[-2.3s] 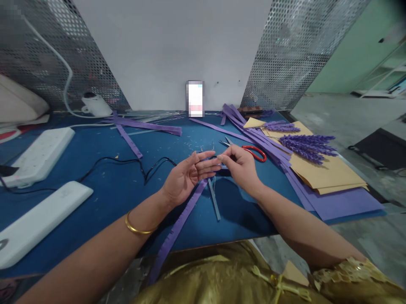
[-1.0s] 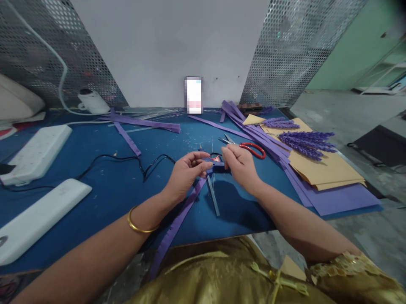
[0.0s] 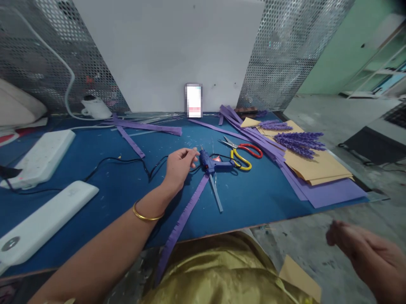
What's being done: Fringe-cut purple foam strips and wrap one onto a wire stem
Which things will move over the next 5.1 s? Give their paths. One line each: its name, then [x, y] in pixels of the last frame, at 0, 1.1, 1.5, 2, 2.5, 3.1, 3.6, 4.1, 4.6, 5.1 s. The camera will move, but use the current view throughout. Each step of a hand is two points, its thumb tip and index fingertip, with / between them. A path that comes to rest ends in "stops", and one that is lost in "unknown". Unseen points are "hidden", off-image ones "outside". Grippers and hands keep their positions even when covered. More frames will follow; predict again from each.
fringed purple foam strip: [181, 223] [183, 220] [185, 217] [195, 200] [201, 208] [189, 203] stops
blue hot glue gun: [210, 165] [205, 162] [229, 139] [239, 134] [232, 139] [224, 152] stops
left hand: [199, 148]/[200, 156] [205, 182]/[202, 179] [206, 181]/[203, 181] [213, 162]/[212, 166] [219, 167]/[218, 166] [200, 148]/[198, 147] [199, 149]/[198, 145] stops
right hand: [327, 233]/[326, 246] [220, 168]/[215, 166] [221, 151]/[223, 150] [226, 139]/[228, 142] [217, 150]/[221, 150] [214, 161]/[221, 165] [214, 160]/[226, 167] stops

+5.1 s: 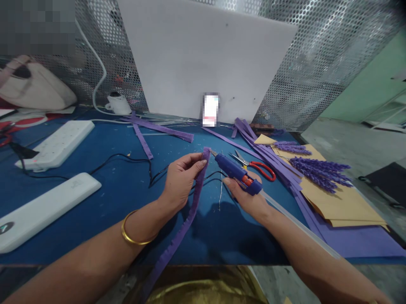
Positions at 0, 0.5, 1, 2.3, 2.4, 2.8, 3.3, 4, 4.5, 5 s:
fringed purple foam strip: [188, 220] [188, 220] [187, 220] [183, 219] [183, 219] [183, 219] [180, 219] [177, 217] [177, 220] [176, 223]
blue hot glue gun: [238, 173] [237, 174] [235, 175] [231, 177] [231, 177] [231, 176] [233, 165] [209, 179] [213, 185] [213, 185]
left hand: [209, 161]/[208, 156] [208, 160]/[206, 155] [207, 159]/[206, 154] [203, 156]/[201, 150] [203, 156]/[201, 151] [202, 156]/[200, 151] [200, 156]/[197, 153] [198, 155]/[195, 150] [202, 156]/[198, 152] [202, 156]/[199, 152]
right hand: [222, 178]/[237, 189] [221, 179]/[236, 190] [219, 181]/[235, 191] [216, 183]/[232, 190] [216, 183]/[232, 191] [216, 182]/[231, 191] [222, 168]/[231, 174] [220, 187]/[212, 179] [220, 154]/[222, 149] [218, 121]/[221, 118]

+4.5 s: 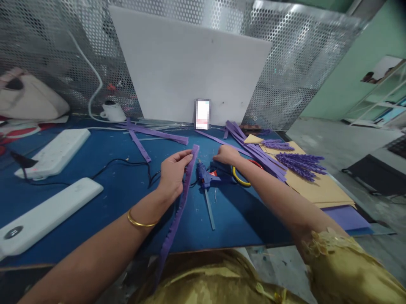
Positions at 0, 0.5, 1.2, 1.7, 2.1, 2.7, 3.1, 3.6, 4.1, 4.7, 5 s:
fringed purple foam strip: [179, 212] [178, 214] [178, 216] [183, 216] [185, 218] [189, 222] [187, 223] [180, 219] [182, 216] [176, 213] [175, 214]
thin wire stem: hidden [204, 134] [217, 157] [220, 169] [218, 171] [256, 186] [255, 188] [215, 171] [224, 184] [237, 202] [239, 202]
left hand: [197, 155]/[194, 151] [198, 155]/[195, 151] [204, 161]/[204, 154] [210, 168]/[211, 162] [211, 164]/[210, 168] [211, 164]/[209, 173] [210, 166]/[209, 171] [211, 166]/[210, 171] [211, 168]/[209, 171] [211, 168]/[208, 168] [211, 168]/[209, 168]
right hand: [214, 154]/[216, 150] [210, 123]/[213, 121] [226, 159]/[219, 160] [221, 167]/[215, 164] [219, 170]/[213, 166] [223, 169]/[210, 167] [219, 172]/[209, 168] [215, 173]/[209, 170] [217, 175]/[208, 170] [211, 174]/[210, 172] [212, 170]/[211, 171]

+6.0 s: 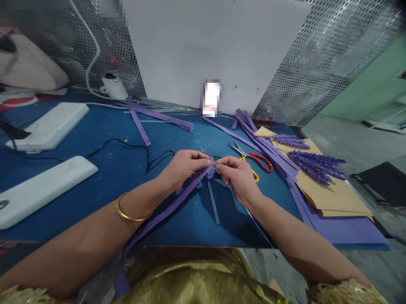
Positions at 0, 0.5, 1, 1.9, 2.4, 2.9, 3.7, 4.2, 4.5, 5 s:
thin wire stem: [246, 209] [247, 209] [248, 211] [250, 214] [246, 212] [242, 208] [236, 203] [235, 202] [231, 192] [232, 185]
left hand: [214, 162]/[212, 164] [210, 163]/[210, 168] [210, 161]/[207, 168] [211, 161]/[209, 167] [211, 162]/[210, 167] [208, 163]/[205, 168] [215, 153]/[208, 158] [216, 158]/[210, 158] [208, 149]/[207, 150] [207, 145]/[204, 146]
right hand: [215, 165]/[216, 166] [216, 169]/[212, 168] [217, 168]/[210, 163] [214, 169]/[209, 165] [214, 166]/[211, 164] [216, 169]/[207, 169] [211, 169]/[213, 173] [211, 168]/[212, 174] [216, 162]/[216, 166] [221, 176]/[214, 168]

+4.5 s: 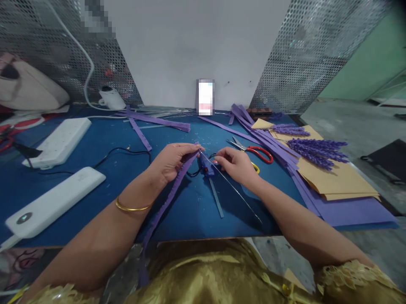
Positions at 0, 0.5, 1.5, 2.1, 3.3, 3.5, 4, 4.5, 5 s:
fringed purple foam strip: [166, 205] [168, 207] [173, 204] stops
blue hot glue gun: [208, 168] [208, 165] [309, 113] [217, 159] [212, 159] [212, 158] [213, 159] [213, 159] [212, 162]
thin wire stem: [231, 186] [230, 179] [218, 151] [194, 140] hidden hidden hidden hidden hidden
left hand: [204, 147]/[203, 148] [203, 143]/[200, 144] [188, 135]/[186, 136] [192, 136]/[193, 137] stops
right hand: [214, 158]/[215, 162] [222, 172]/[214, 165] [298, 114]/[285, 122] [211, 169]/[220, 170] [206, 166]/[221, 170] [207, 166]/[222, 170] [207, 166]/[222, 170] [207, 168]/[222, 172] [208, 170]/[221, 174]

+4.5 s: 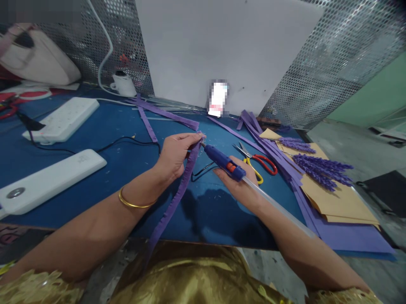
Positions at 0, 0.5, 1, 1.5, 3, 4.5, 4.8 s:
fringed purple foam strip: [178, 198] [176, 199] [176, 199] [176, 198] [172, 199] [179, 200] [195, 182]
blue hot glue gun: [225, 162] [224, 165] [222, 166] [220, 168] [276, 139] [227, 153] [227, 153]
thin wire stem: hidden hidden hidden hidden [228, 165] [240, 183] [251, 161]
left hand: [206, 134]/[205, 135] [205, 135]/[204, 135] [205, 135]/[204, 135] [205, 134]/[204, 135] [201, 134]/[199, 136] [215, 135]/[213, 136] [231, 121]/[229, 123]
right hand: [214, 169]/[228, 176] [215, 172]/[228, 178] [214, 173]/[228, 179] [213, 175]/[226, 180] [281, 128]/[264, 142] [230, 149]/[222, 149] [227, 134]/[227, 142]

